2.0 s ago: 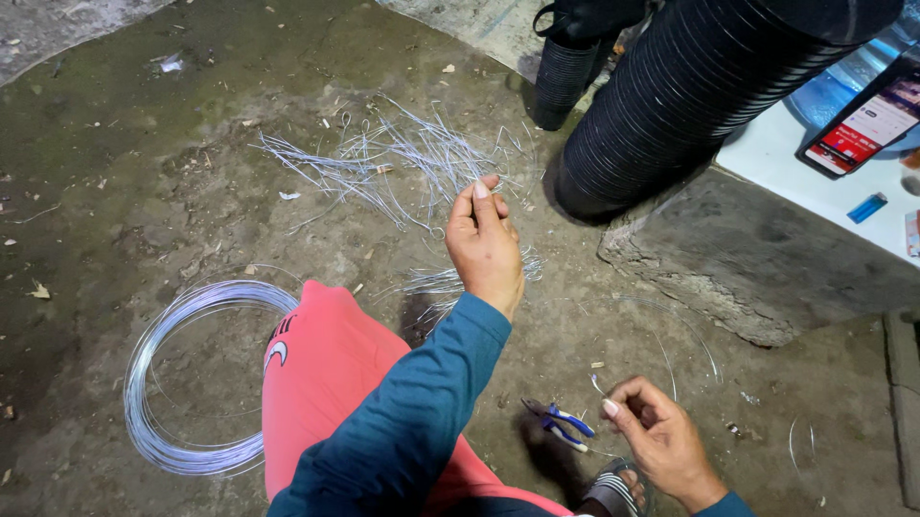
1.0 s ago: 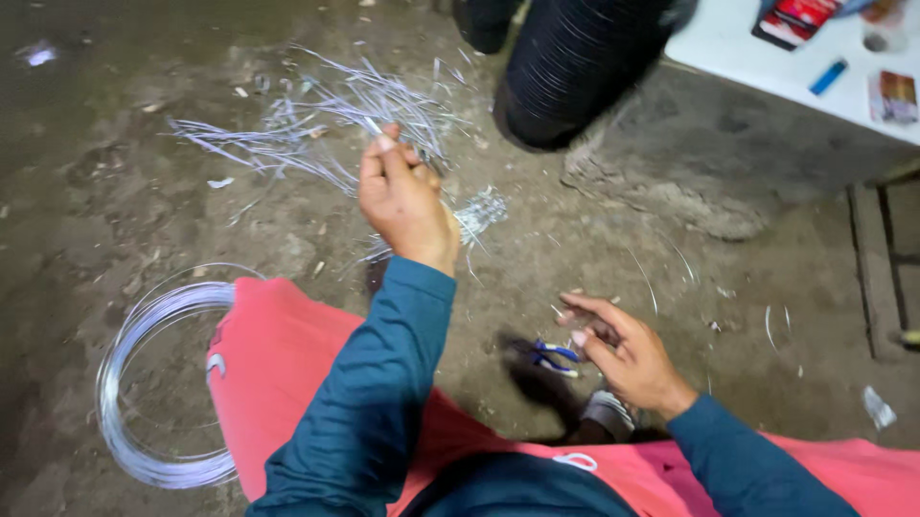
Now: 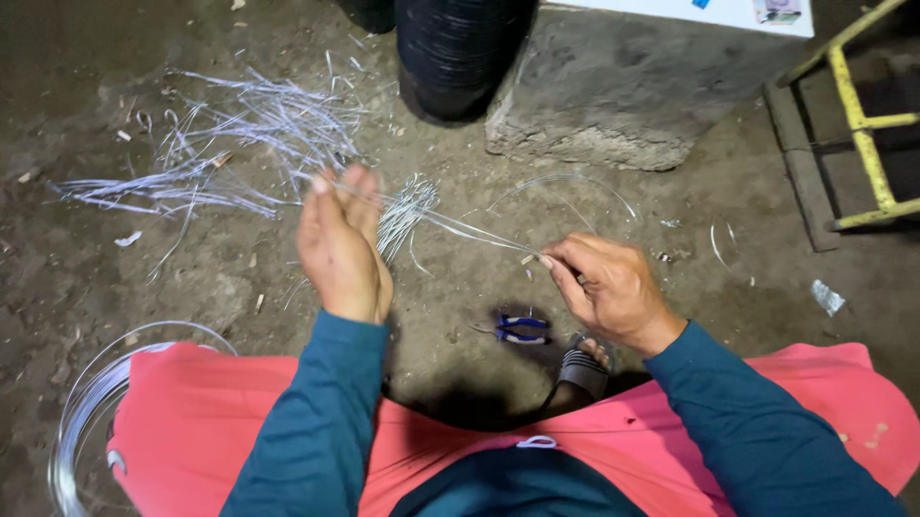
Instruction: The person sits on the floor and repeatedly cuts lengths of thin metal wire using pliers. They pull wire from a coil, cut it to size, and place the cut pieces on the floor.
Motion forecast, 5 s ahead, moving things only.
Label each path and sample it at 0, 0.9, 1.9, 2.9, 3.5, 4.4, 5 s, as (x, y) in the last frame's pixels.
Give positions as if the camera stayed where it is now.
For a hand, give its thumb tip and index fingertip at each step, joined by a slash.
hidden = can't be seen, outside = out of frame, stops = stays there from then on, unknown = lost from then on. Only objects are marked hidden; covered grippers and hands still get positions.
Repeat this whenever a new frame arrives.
looped bunch of thin wire strands: (431, 217) (534, 285) (540, 281) (542, 283) (543, 288) (526, 253) (519, 258)
left hand: (322, 186)/(344, 174) (528, 289)/(528, 285) (528, 289)/(531, 289) (533, 290)/(530, 283) (542, 296)/(541, 286) (516, 264)/(516, 268) (515, 265)/(507, 259)
right hand: (547, 262)/(547, 256) (551, 294)/(549, 282) (560, 287)/(551, 287) (572, 296)/(560, 277) (573, 290)/(570, 275) (579, 257)/(579, 244) (531, 301)/(536, 294)

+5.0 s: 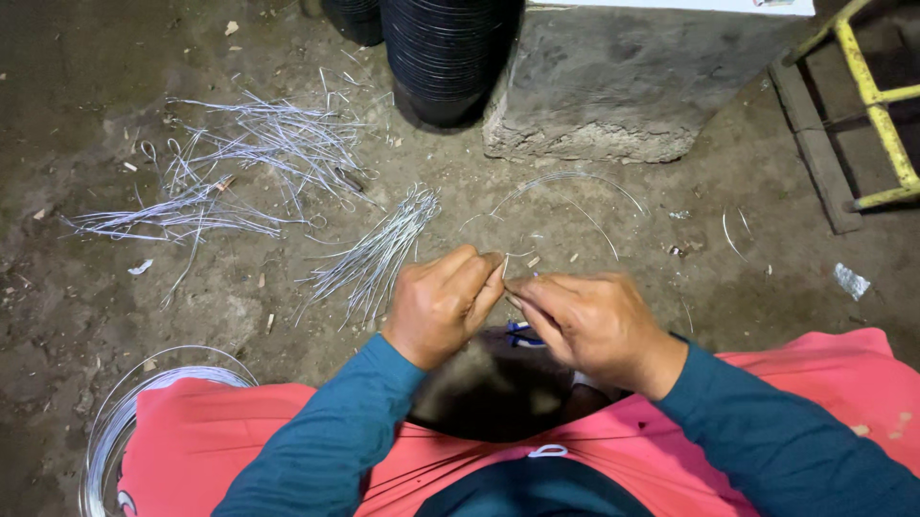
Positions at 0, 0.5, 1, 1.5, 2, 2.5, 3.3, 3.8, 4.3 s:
looped bunch of thin wire strands: (506, 264) (535, 292) (501, 256) (504, 271) (527, 290) (507, 278) (509, 275) (511, 284) (497, 255)
left hand: (502, 271)/(493, 266) (522, 302)/(522, 294) (495, 264)/(490, 261) (501, 274)/(496, 271) (516, 301)/(517, 297) (498, 287)/(495, 281) (498, 281)/(499, 275) (504, 291)/(501, 287) (484, 265)/(483, 256)
right hand: (521, 306)/(525, 299) (538, 259)/(532, 253) (531, 304)/(521, 296) (528, 294)/(511, 289) (537, 253)/(528, 252) (543, 298)/(538, 292) (544, 305)/(538, 299) (522, 282)/(512, 286) (520, 310)/(505, 308)

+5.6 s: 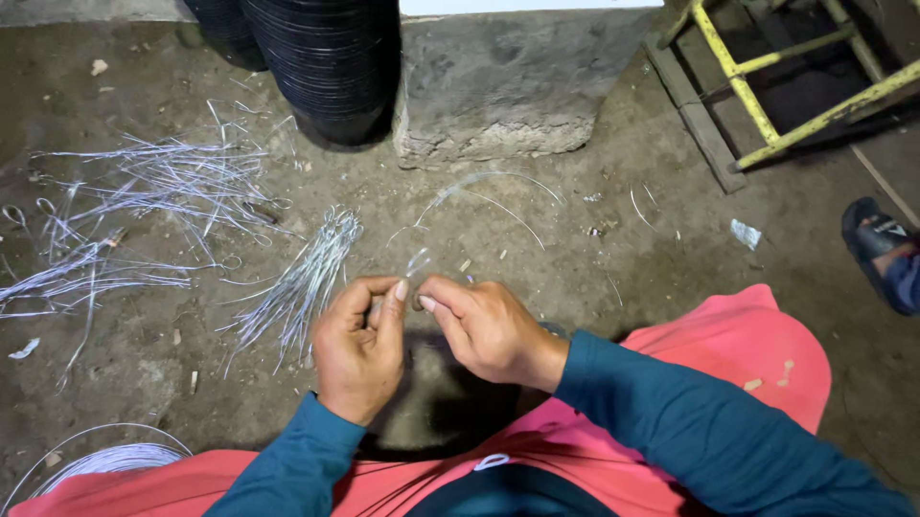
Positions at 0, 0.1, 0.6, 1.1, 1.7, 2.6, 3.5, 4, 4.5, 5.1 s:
blue and white handled pliers: (455, 348) (455, 348) (455, 348) (455, 348) (455, 348) (455, 348) (457, 341) (458, 338) (454, 345) (406, 287)
looped bunch of thin wire strands: (407, 277) (395, 272) (360, 259) (343, 326) (396, 288) (424, 254) (339, 279) (349, 259) (357, 234) (330, 224)
left hand: (399, 289)/(397, 287) (390, 285)/(385, 283) (354, 273)/(347, 271) (437, 314)/(426, 297) (375, 308)/(379, 295) (267, 293)/(271, 283) (424, 293)/(438, 304) (401, 286)/(409, 286) (388, 287)/(401, 277) (353, 269)/(375, 265)
right hand: (428, 309)/(416, 299) (428, 309)/(420, 303) (440, 311)/(428, 314) (475, 271)/(463, 289) (535, 243)/(542, 264) (598, 209)/(612, 236) (452, 310)/(430, 309) (473, 357)/(475, 329) (473, 349)/(468, 334) (424, 299)/(427, 294)

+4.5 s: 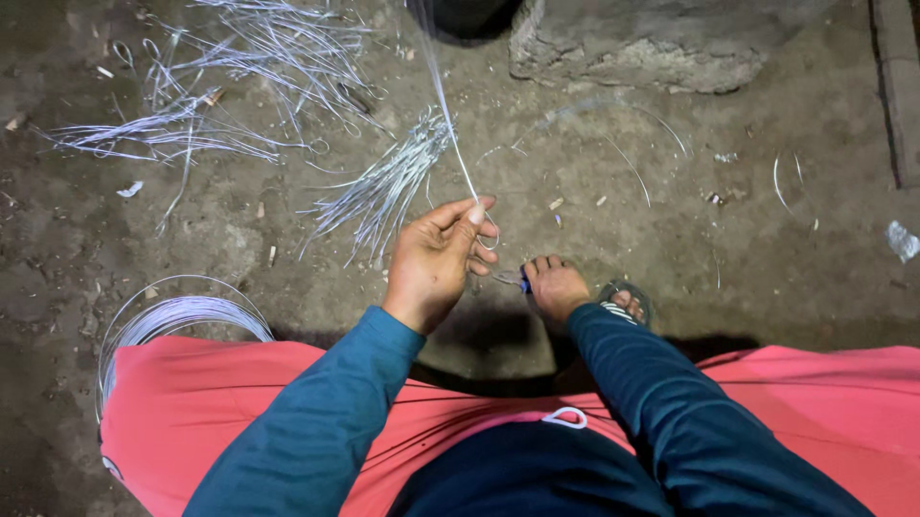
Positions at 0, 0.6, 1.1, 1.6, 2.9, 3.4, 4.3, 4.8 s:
blue and white handled pliers: (520, 281) (508, 222) (495, 212) (496, 213) (502, 235) (582, 223) (594, 240) (538, 286)
looped bunch of thin wire strands: (454, 141) (429, 123) (454, 97) (467, 128) (476, 200) (549, 134) (539, 222) (552, 175)
short curved wire piece: hidden hidden hidden hidden (613, 224) (515, 285) hidden hidden
left hand: (479, 214)/(492, 204) (447, 187)/(471, 186) (466, 200)/(480, 186) (466, 205)/(480, 197) (473, 216)/(486, 209) (485, 231)/(492, 222) (510, 258)/(508, 240) (471, 261)/(483, 216)
right hand: (535, 286)/(533, 269) (509, 232)/(513, 226) (515, 221)/(517, 200) (518, 224)/(524, 197) (514, 232)/(513, 209) (539, 236)/(570, 257) (565, 237)/(569, 238) (541, 296)/(551, 303)

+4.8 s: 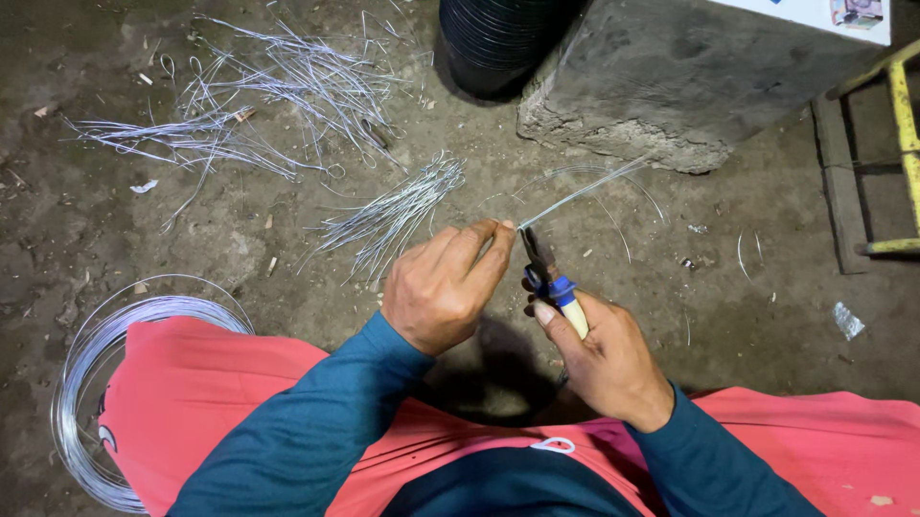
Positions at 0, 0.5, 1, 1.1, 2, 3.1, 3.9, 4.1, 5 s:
blue and white handled pliers: (551, 283) (550, 284) (547, 286) (546, 285) (545, 285) (558, 260) (473, 245) (508, 270) (504, 325)
looped bunch of thin wire strands: (568, 198) (566, 200) (578, 183) (610, 164) (635, 146) (542, 218) hidden hidden (395, 223)
left hand: (493, 263)/(509, 224) (490, 266)/(509, 222) (505, 255)/(509, 234) (506, 255)/(510, 234) (506, 247)/(507, 243) (520, 262)/(531, 260) unknown
right hand: (542, 311)/(548, 320) (538, 312)/(549, 307) (538, 314)/(545, 304) (535, 312)/(542, 303) (535, 303)/(541, 297) (529, 291)/(524, 284) (479, 295)/(474, 269) (492, 306)/(495, 301) (491, 357)/(491, 356)

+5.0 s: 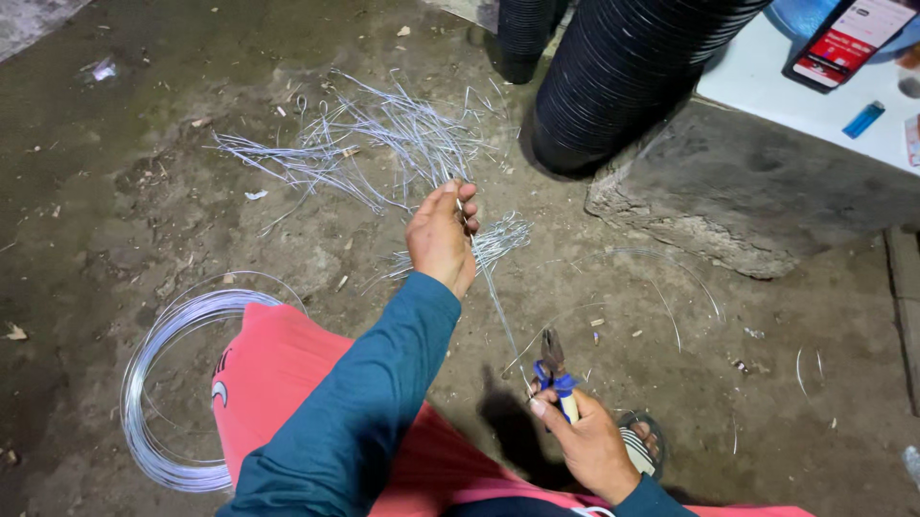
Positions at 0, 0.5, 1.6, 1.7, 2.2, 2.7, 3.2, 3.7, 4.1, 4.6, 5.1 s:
blue and white handled pliers: (556, 379) (641, 329) (675, 322) (667, 331) (619, 350) (617, 350) (618, 371) (600, 391) (541, 423) (541, 436) (541, 449)
looped bunch of thin wire strands: (482, 266) (562, 256) (607, 326) (598, 317) (585, 310) (586, 309) (584, 322) (416, 209) (346, 186) (355, 172) hidden
left hand: (450, 187)/(459, 186) (553, 260)/(560, 269) (596, 332)/(598, 336) (588, 322)/(591, 326) (580, 313)/(582, 315) (582, 314)/(583, 317) (589, 324)/(579, 333) (476, 240)/(491, 232) (386, 211)/(379, 196) (483, 284)/(493, 280) (511, 279)/(520, 271)
right hand: (539, 406)/(538, 406) (606, 349)/(603, 335) (640, 338)/(630, 334) (641, 342)/(630, 342) (606, 365)/(613, 347) (607, 366)/(615, 364) (609, 394)/(601, 410) (602, 411)/(618, 415) (571, 449)/(575, 446) (534, 409)/(533, 388) (522, 385)/(518, 377)

